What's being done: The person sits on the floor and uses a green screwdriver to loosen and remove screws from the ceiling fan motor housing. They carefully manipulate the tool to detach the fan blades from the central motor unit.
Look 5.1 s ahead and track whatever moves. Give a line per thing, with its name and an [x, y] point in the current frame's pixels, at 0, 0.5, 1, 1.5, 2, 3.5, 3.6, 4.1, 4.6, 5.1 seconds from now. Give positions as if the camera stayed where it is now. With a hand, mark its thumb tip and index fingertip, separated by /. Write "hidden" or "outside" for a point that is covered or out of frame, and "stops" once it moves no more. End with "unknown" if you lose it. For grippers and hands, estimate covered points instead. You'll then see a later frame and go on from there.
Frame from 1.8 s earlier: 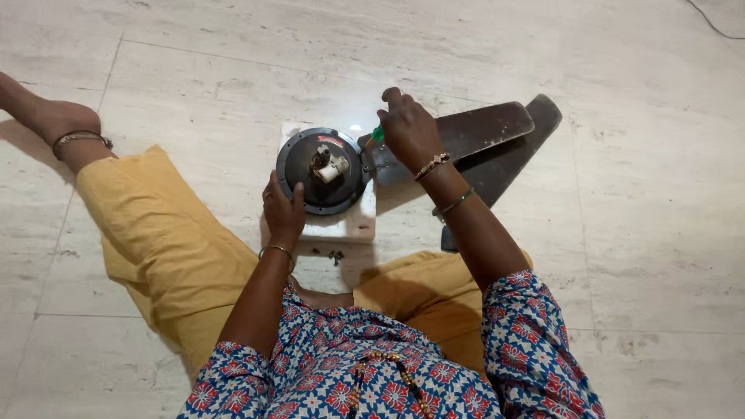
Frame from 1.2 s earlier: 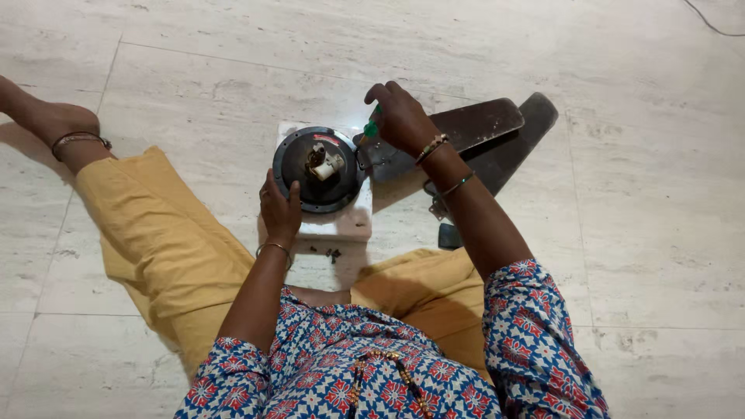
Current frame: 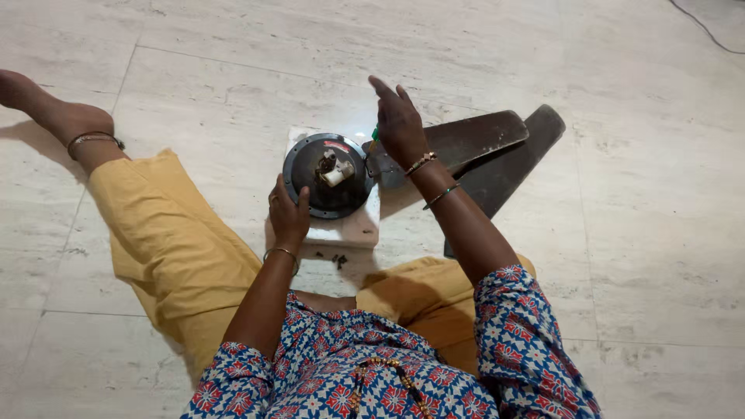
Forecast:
green-handled screwdriver: [376, 135] [388, 134] [385, 134] [391, 131] [390, 130] [391, 126] [389, 124] [386, 126] [387, 132] [389, 136]
left hand: [307, 189]/[280, 173] [308, 190]/[281, 174] [308, 189]/[282, 174] [308, 189]/[283, 173] [307, 188]/[282, 172] [309, 188]/[283, 173] [309, 188]/[283, 172] [309, 187]/[282, 171] [309, 184]/[284, 169] [343, 157]/[341, 143]
right hand: [381, 106]/[372, 81] [391, 100]/[400, 116] [386, 109]/[398, 106] [401, 116]/[401, 111] [406, 123]/[395, 119] [394, 101]/[409, 91] [391, 101]/[404, 88] [396, 120]/[390, 103] [395, 128]/[397, 113] [393, 130]/[395, 116]

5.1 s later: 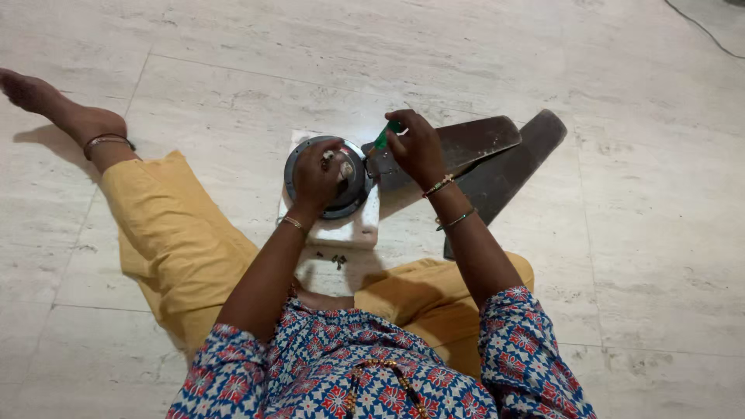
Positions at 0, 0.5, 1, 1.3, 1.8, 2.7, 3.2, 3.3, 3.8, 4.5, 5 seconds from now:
green-handled screwdriver: [383, 139] [384, 130] [386, 136] [384, 129] [390, 120] [383, 129] [393, 123] [393, 123] [392, 131] [380, 130] [380, 128]
left hand: [339, 158]/[337, 145] [378, 137]/[382, 117] [390, 142]/[384, 123] [383, 138]/[384, 104] [385, 129]/[385, 99] [390, 131]/[386, 112] [387, 130]/[391, 113] [389, 131]/[390, 115] [394, 140]/[393, 115] [387, 137]/[386, 113] [380, 137]/[386, 110]
right hand: [387, 132]/[389, 119] [397, 125]/[391, 114] [384, 120]/[405, 115] [383, 118]/[390, 108] [385, 120]/[397, 104] [377, 120]/[393, 111] [399, 115]/[398, 104] [398, 117]/[396, 104] [390, 118]/[408, 106] [376, 127]/[393, 109] [386, 131]/[387, 112]

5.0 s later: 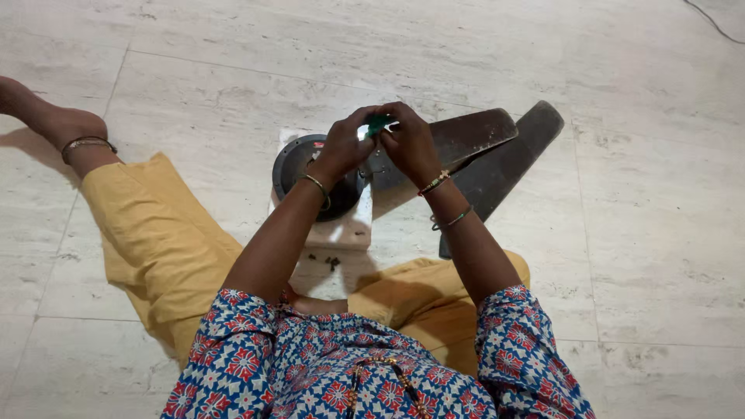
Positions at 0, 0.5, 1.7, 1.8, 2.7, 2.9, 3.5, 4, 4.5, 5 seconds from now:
green-handled screwdriver: [374, 127] [371, 126] [361, 180] [345, 188] [314, 225] [311, 225] [323, 231] [376, 234] [389, 227] [389, 228]
left hand: [374, 135]/[379, 108] [373, 132]/[376, 108] [364, 187]/[358, 160] [349, 192]/[340, 167] [305, 218]/[293, 222] [298, 217]/[289, 222] [314, 225]/[304, 226] [351, 255]/[339, 238] [334, 251]/[328, 243] [342, 253]/[342, 250]
right hand: [380, 130]/[380, 110] [390, 130]/[398, 115] [379, 211]/[380, 206] [378, 221]/[383, 219] [375, 230]/[375, 226] [369, 249]/[371, 248] [370, 240]/[375, 236] [376, 241]/[382, 237] [380, 232]/[388, 228] [379, 232]/[388, 229]

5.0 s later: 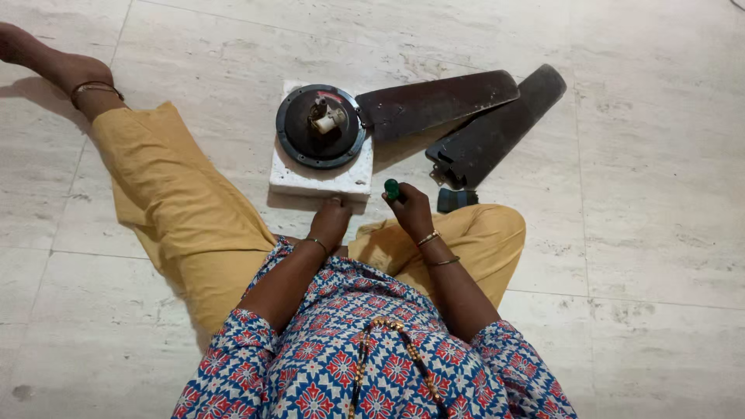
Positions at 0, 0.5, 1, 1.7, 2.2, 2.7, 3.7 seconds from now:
green-handled screwdriver: [393, 192] [394, 193] [440, 178] [465, 188] [463, 188] [472, 189] [476, 191]
left hand: [344, 218]/[345, 214] [345, 218]/[346, 215] [340, 231]/[344, 227] [369, 257]/[369, 255] [385, 247]/[375, 255] [370, 239]/[369, 244] [390, 190]/[397, 187]
right hand: [383, 196]/[392, 193] [384, 195]/[394, 192] [423, 174]/[428, 172] [440, 178]/[440, 174] [438, 178]/[438, 173] [444, 174]/[443, 173] [451, 177]/[449, 176]

